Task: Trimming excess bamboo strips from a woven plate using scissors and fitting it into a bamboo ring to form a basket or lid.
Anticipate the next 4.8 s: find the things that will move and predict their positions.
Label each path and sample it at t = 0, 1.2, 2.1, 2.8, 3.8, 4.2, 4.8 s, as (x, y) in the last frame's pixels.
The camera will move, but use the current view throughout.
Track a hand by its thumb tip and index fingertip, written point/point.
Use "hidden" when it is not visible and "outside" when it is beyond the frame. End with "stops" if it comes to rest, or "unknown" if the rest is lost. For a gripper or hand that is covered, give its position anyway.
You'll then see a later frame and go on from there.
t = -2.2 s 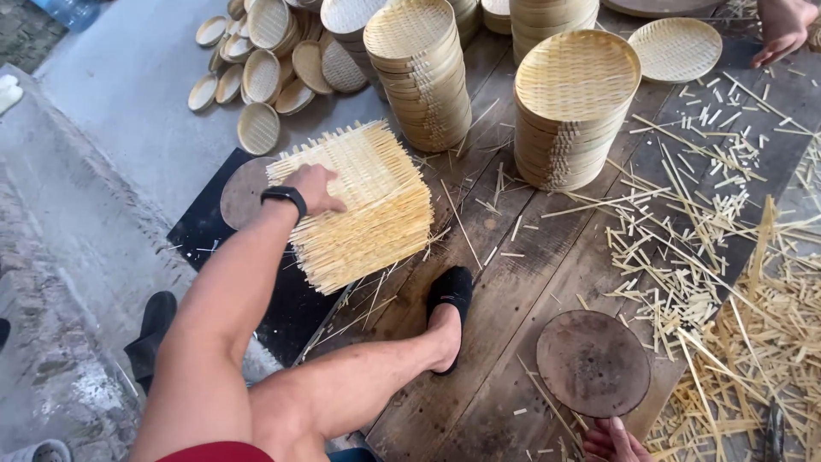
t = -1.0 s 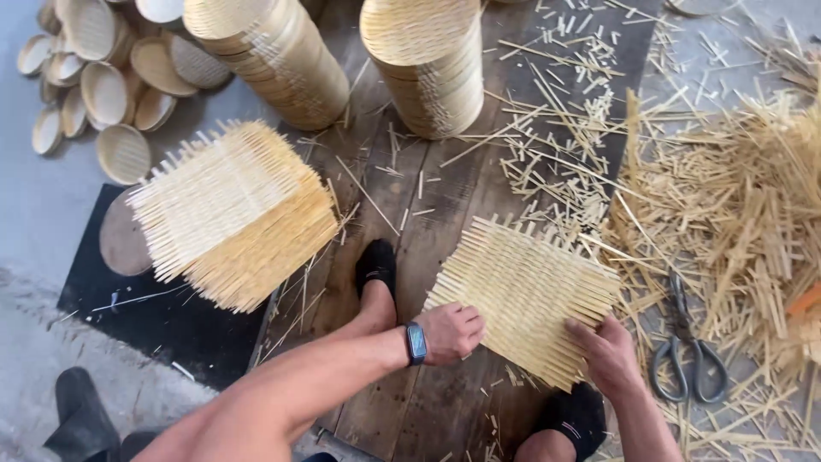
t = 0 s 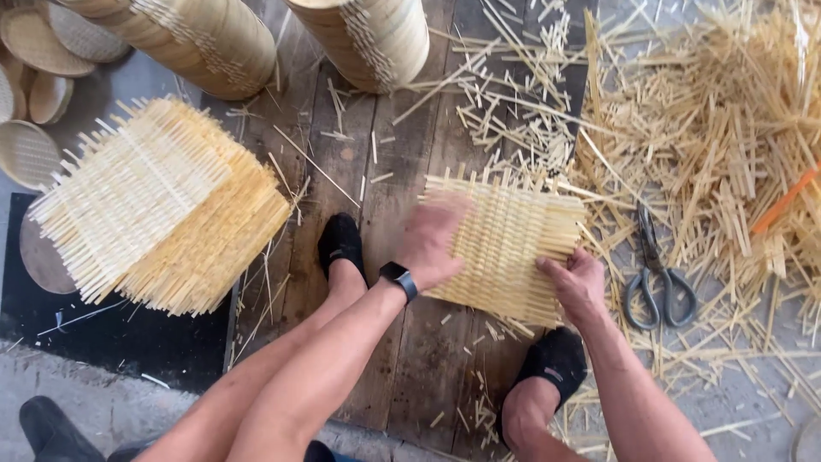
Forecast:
thin bamboo ring: hidden outside (563, 349) (567, 359) (565, 283) (526, 236) (501, 265)
left hand: (454, 257)/(462, 210) (471, 286)/(507, 237) (554, 247)/(573, 273) (539, 219)/(528, 280) (515, 188)/(506, 217) (449, 187)/(459, 207) (450, 252)/(448, 244)
right hand: (540, 261)/(545, 248) (773, 451)/(774, 449) (571, 291)/(581, 267) (556, 291)/(549, 272) (697, 242)/(682, 283) (606, 269)/(599, 259) (553, 278)/(564, 269)

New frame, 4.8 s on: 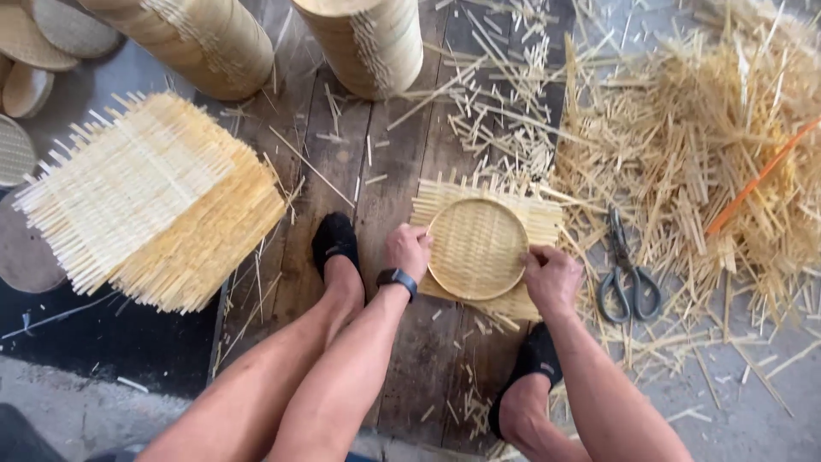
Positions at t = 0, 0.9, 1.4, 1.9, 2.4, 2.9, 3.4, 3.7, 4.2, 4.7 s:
woven bamboo mat: (485, 249) (485, 249) (485, 249) (475, 238) (478, 236) (471, 226) (468, 225) (463, 229) (463, 242) (520, 218)
thin bamboo ring: (477, 249) (476, 247) (473, 258) (473, 243) (477, 245) (472, 233) (467, 231) (462, 238) (464, 249) (511, 223)
left hand: (430, 239)/(428, 232) (428, 241)/(425, 233) (425, 248)/(420, 243) (471, 204)/(474, 192) (470, 193)/(473, 190) (470, 184)/(472, 187) (463, 177)/(458, 171) (423, 211)/(420, 214) (427, 215)/(421, 216) (504, 236)/(508, 200)
right hand: (524, 258)/(533, 251) (525, 255)/(532, 250) (522, 254)/(530, 251) (454, 279)/(451, 298) (464, 283)/(459, 302) (491, 189)/(489, 186) (463, 166)/(466, 180) (434, 194)/(459, 195) (462, 185)/(474, 192) (696, 304)/(697, 313)

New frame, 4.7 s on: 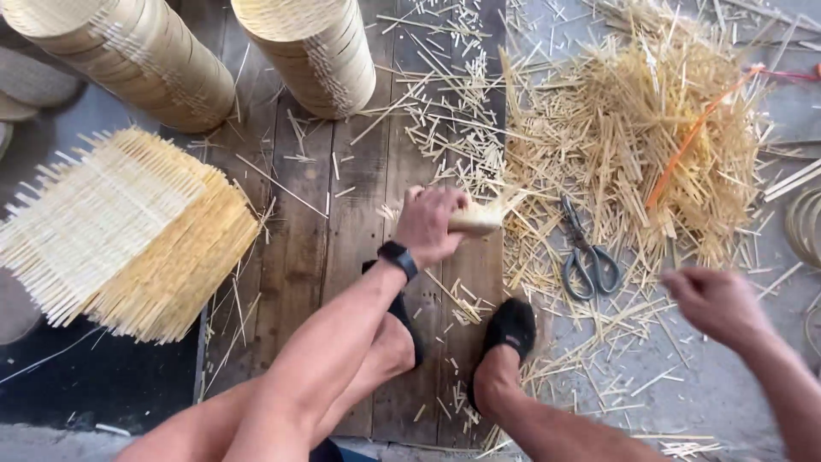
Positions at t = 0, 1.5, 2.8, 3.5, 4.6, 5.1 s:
woven bamboo mat: (472, 217) (474, 247) (463, 244) (473, 244) stops
thin bamboo ring: (470, 221) (469, 245) (469, 241) (481, 243) (476, 244) (475, 247)
large metal scissors: (584, 250) (533, 257) (554, 246) (542, 240) stops
left hand: (465, 234)/(464, 199) (488, 261)/(466, 209) (496, 260)/(471, 209) (502, 266)/(482, 214) (501, 265)/(484, 212) (486, 280)/(496, 228)
right hand: (659, 278)/(663, 286) (537, 276)/(562, 259) (559, 263)/(581, 261) (547, 255)/(570, 244) (554, 257)/(569, 250) (546, 257)/(571, 244)

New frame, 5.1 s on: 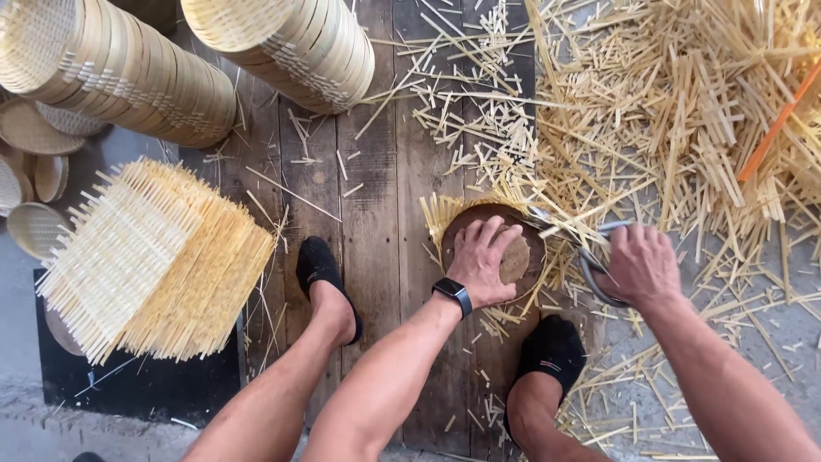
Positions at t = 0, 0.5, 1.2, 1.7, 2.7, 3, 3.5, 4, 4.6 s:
round dark wooden mold: (494, 253) (497, 254) (488, 251) (490, 253) (498, 268) (499, 273) (504, 270) (506, 276) (507, 263)
thin bamboo ring: (494, 252) (498, 253) (489, 251) (491, 253) (498, 267) (499, 270) (505, 269) (507, 279) (505, 266)
large metal scissors: (588, 241) (577, 241) (591, 248) (601, 255) (672, 234) stops
left hand: (507, 289)/(519, 229) (521, 285)/(508, 221) (512, 284)/(505, 219) (495, 296)/(520, 245) (475, 204)/(468, 203) (503, 217)/(492, 218) (457, 241)/(452, 241) (456, 269)/(455, 265) (473, 283)/(471, 270)
right hand: (589, 258)/(624, 241) (593, 260)/(618, 245) (596, 249)/(619, 253) (610, 268)/(623, 259) (583, 266)/(587, 257) (542, 255)/(545, 254) (547, 281)/(550, 281) (548, 294)/(544, 294) (550, 281)/(549, 280)

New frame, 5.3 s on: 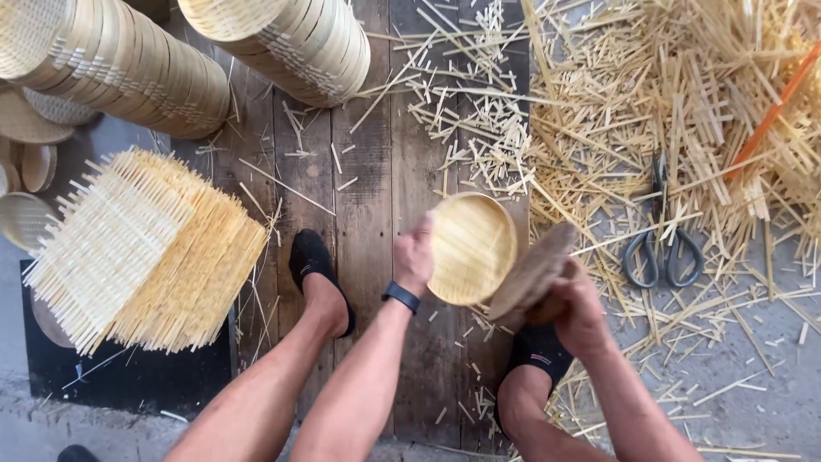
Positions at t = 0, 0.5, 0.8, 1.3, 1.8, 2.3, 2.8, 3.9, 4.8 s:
woven bamboo mat: (471, 248) (455, 224) (451, 197) outside outside outside stops
round dark wooden mold: (535, 275) (600, 260) (594, 270) (592, 280) (576, 276) (483, 244) (479, 236) (477, 223) hidden
thin bamboo ring: (471, 248) (455, 224) (451, 197) outside outside outside stops
woven bamboo mat: (106, 249) (106, 249) (106, 249) (106, 249) (106, 249) (106, 249) (114, 225) (72, 214) (451, 233)
left hand: (427, 221)/(445, 236) (413, 257)/(415, 236) (407, 233)/(421, 224) (234, 23)/(251, 27) (238, 20)/(251, 21) (433, 235)/(428, 216) (149, 286)/(120, 258) outside (380, 242)/(379, 231)
right hand: (552, 286)/(553, 252) (621, 271)/(611, 240) (615, 279)/(606, 251) (609, 286)/(608, 266) (596, 285)/(597, 263) (528, 245)/(511, 247) (512, 255)/(502, 255) (535, 260)/(526, 264) (548, 239)/(513, 230)

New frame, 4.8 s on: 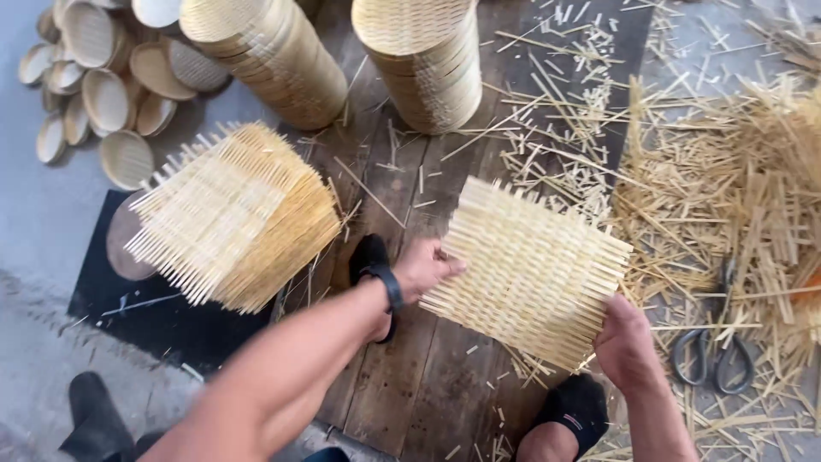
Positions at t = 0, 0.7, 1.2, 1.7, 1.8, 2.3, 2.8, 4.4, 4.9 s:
woven bamboo mat: (529, 273) (529, 295) (530, 293) (520, 260) stops
left hand: (462, 262)/(462, 253) (476, 285)/(472, 275) (478, 279)/(467, 253) (513, 323)/(548, 294) (507, 325)/(541, 291) (507, 320)/(541, 282) (525, 310)/(557, 275) unknown
right hand: (628, 302)/(590, 286) (577, 311)/(586, 303) (577, 311)/(591, 307) (622, 316)/(634, 319) (720, 375)/(727, 377) outside outside outside outside

